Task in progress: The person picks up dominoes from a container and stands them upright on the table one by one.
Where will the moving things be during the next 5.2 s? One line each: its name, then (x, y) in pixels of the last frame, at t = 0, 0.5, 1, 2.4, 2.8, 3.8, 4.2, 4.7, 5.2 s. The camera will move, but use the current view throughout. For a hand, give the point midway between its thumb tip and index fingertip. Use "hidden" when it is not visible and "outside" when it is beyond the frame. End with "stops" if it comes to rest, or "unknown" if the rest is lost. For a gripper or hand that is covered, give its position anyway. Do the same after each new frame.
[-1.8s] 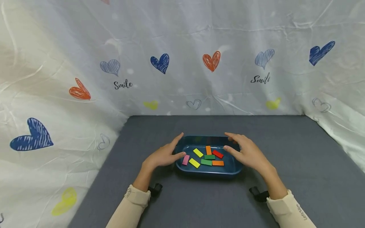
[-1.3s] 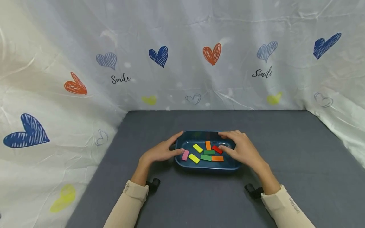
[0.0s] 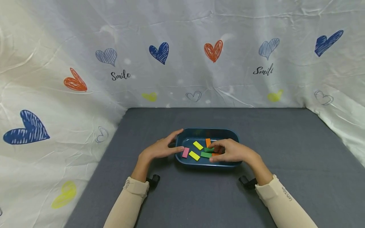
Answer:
orange domino: (216, 155) (213, 156) (209, 159) (210, 163) (212, 162) (240, 135) (242, 140) stops
right hand: (208, 155) (208, 155) (205, 159) (208, 164) (210, 162) (237, 138) (239, 144) stops

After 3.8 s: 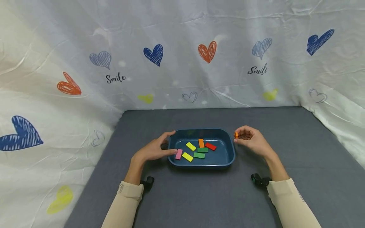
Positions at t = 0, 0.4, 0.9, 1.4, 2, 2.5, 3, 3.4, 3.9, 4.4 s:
orange domino: (236, 135) (238, 140) (239, 140) (240, 141) (235, 145) (235, 145) (235, 145) (234, 145) (234, 142) (237, 139)
right hand: (233, 138) (236, 143) (237, 144) (236, 144) (230, 134) (229, 135) (229, 141) (229, 145) (233, 143) (236, 143)

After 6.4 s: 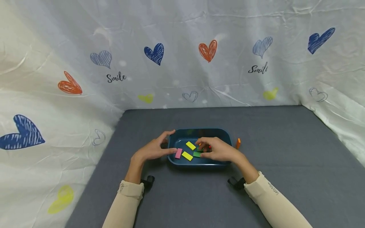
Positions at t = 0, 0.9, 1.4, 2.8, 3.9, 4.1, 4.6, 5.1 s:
green domino: (198, 155) (198, 160) (198, 162) (198, 161) (248, 136) (247, 138) (245, 141) (244, 141)
right hand: (197, 152) (193, 156) (192, 159) (196, 160) (246, 138) (245, 140) (243, 143) (242, 144)

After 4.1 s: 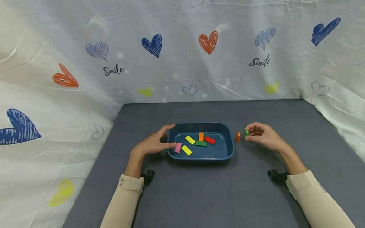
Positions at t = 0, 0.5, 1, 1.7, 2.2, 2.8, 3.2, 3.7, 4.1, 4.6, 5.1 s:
dark green domino: (201, 143) (201, 143) (201, 143) (201, 143) (201, 143) (201, 143) (200, 146) (199, 156) (200, 157) hidden hidden
right hand: (245, 135) (243, 138) (242, 139) (234, 129) (205, 136) (197, 146) (196, 148) (196, 154) stops

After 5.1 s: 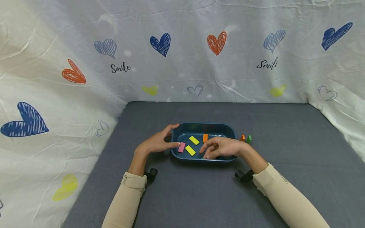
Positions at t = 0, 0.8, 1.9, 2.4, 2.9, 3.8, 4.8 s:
dark green domino: hidden (213, 150) (259, 135) (256, 139) stops
right hand: (202, 155) (212, 152) (256, 136) (253, 141) (253, 142) (252, 129) (212, 130)

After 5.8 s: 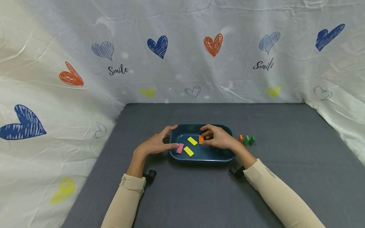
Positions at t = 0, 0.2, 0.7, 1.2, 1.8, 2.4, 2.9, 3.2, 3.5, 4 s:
orange domino: (201, 139) (198, 143) (197, 149) (196, 156) (196, 158) (196, 158) (196, 158) (198, 158) (201, 157) (218, 143)
right hand: (199, 137) (197, 139) (194, 144) (194, 151) (192, 154) (193, 157) (195, 157) (196, 158) (199, 158) (216, 144)

